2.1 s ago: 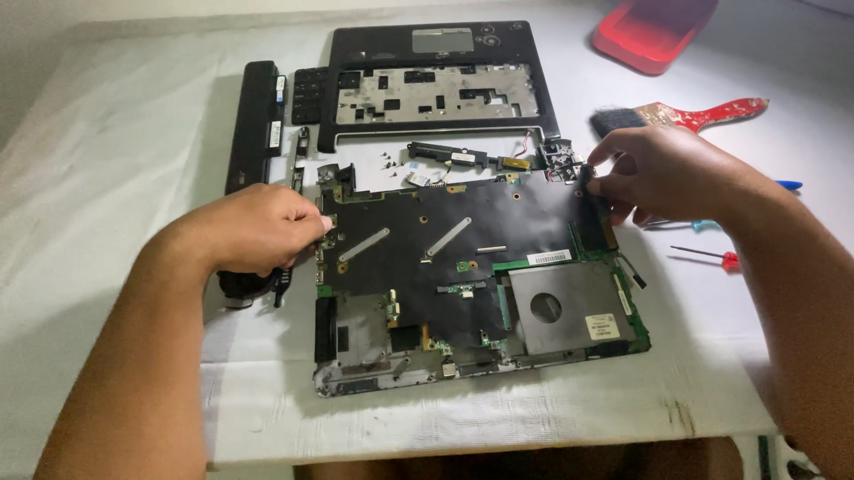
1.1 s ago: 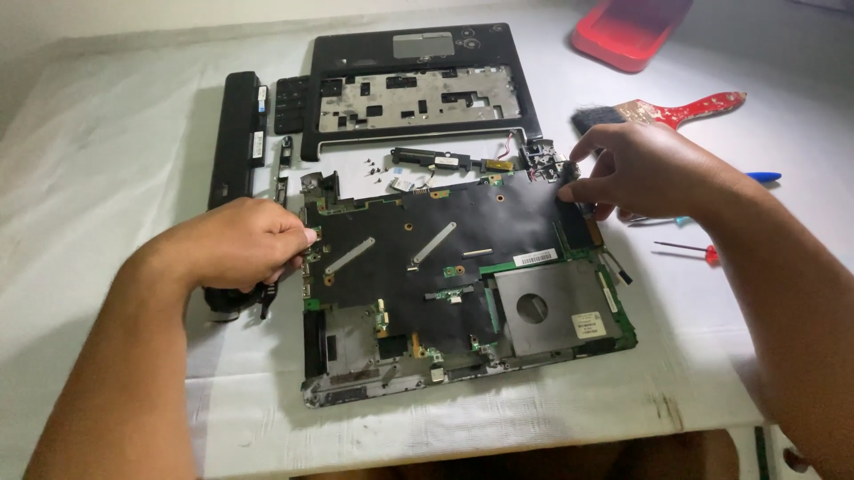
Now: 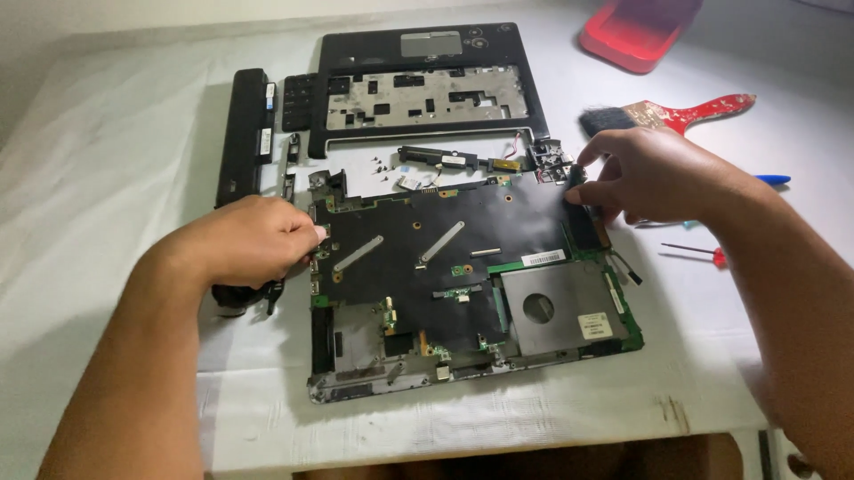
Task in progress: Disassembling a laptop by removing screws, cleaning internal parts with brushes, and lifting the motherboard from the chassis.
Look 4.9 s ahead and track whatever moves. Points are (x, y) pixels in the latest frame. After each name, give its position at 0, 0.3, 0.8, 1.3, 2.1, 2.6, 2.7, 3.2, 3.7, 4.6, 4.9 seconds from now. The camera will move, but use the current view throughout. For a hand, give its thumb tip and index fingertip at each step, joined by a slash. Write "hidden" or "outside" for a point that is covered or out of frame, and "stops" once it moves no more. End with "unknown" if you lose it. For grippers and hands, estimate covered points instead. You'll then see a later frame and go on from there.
short black cable with flat connector: (630, 272) (630, 272) (630, 272) (628, 274) (621, 269) (606, 260) (608, 262) (606, 260) (606, 265) (604, 271) (600, 273)
left hand: (321, 234)/(273, 246) (320, 235)/(273, 244) (337, 219)/(299, 231) (446, 375)/(460, 203) (437, 352)/(454, 205) (440, 348)/(455, 207) (439, 349)/(455, 208) (441, 349)/(455, 210) stops
right hand: (573, 199)/(584, 182) (575, 200)/(583, 179) (594, 218)/(593, 165) (622, 263)/(585, 206) (625, 257)/(592, 219) (616, 265)/(594, 239) (623, 270)/(594, 239) (620, 269)/(597, 246) (632, 276)/(618, 269) (625, 275)/(609, 276) (620, 273)/(618, 282)

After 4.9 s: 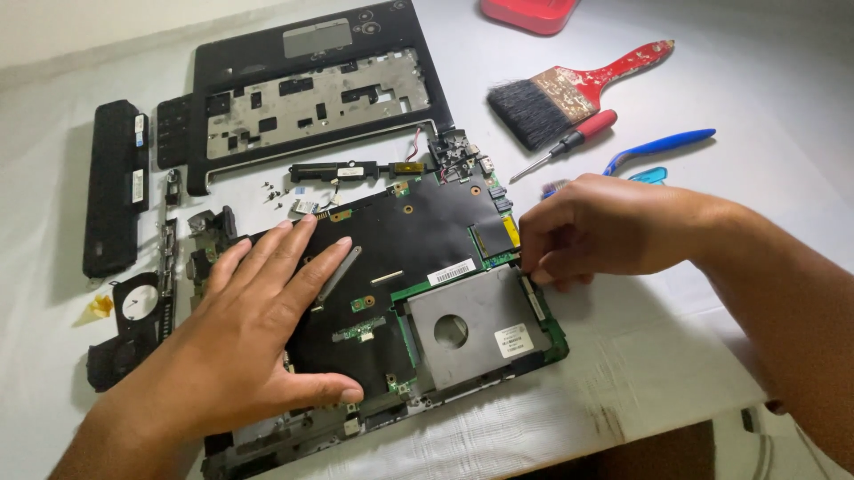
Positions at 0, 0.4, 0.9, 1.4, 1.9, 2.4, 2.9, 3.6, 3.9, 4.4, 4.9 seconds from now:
left hand: (359, 393)/(347, 242) (370, 394)/(374, 252) (497, 399)/(475, 290) (500, 400)/(478, 290) (499, 397)/(480, 287) (337, 330)/(307, 223) (251, 275)/(221, 214) (249, 273)/(222, 216) (249, 273)/(222, 215) (265, 269)/(237, 210) (466, 187)/(453, 154)
right hand: (544, 271)/(543, 281) (538, 279)/(551, 272) (535, 279)/(553, 292) (534, 281)/(555, 290) (536, 280)/(561, 293) (523, 202)/(513, 186) (484, 174)/(494, 138) (488, 178)/(467, 152) (492, 176)/(487, 144) (493, 175)/(485, 165) (490, 176)/(485, 161)

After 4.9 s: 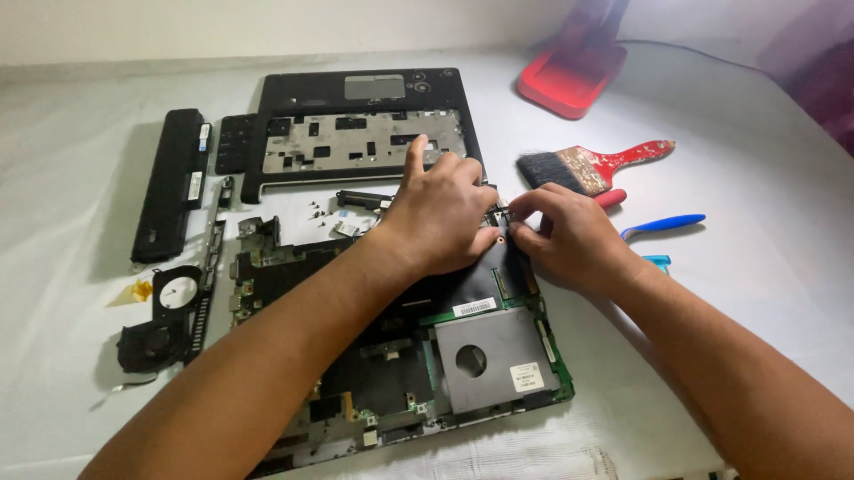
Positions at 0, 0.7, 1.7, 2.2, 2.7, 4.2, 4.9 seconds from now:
left hand: (494, 235)/(486, 205) (498, 235)/(488, 209) (494, 238)/(489, 216) (493, 236)/(490, 216) (491, 224)/(490, 210) (490, 206)/(487, 204) (491, 205)/(491, 205)

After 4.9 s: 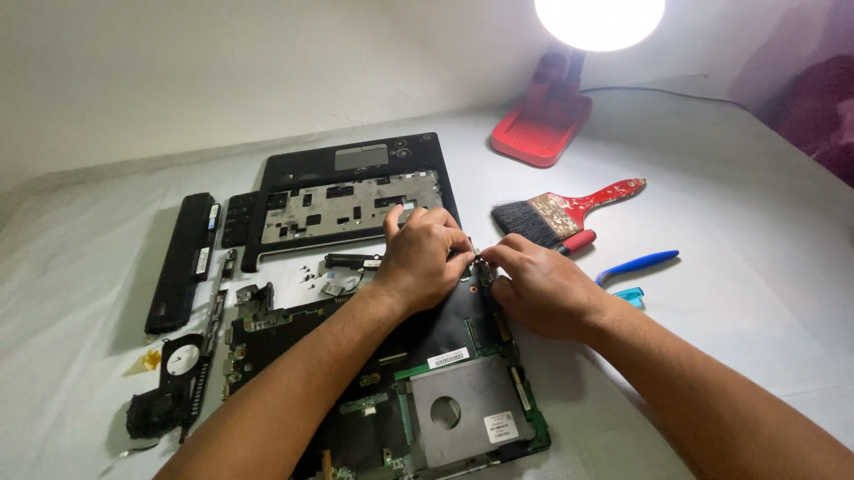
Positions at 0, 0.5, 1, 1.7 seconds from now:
left hand: (469, 256)/(469, 255) (469, 253)/(471, 256) (468, 253)/(467, 256) (468, 281)/(467, 267)

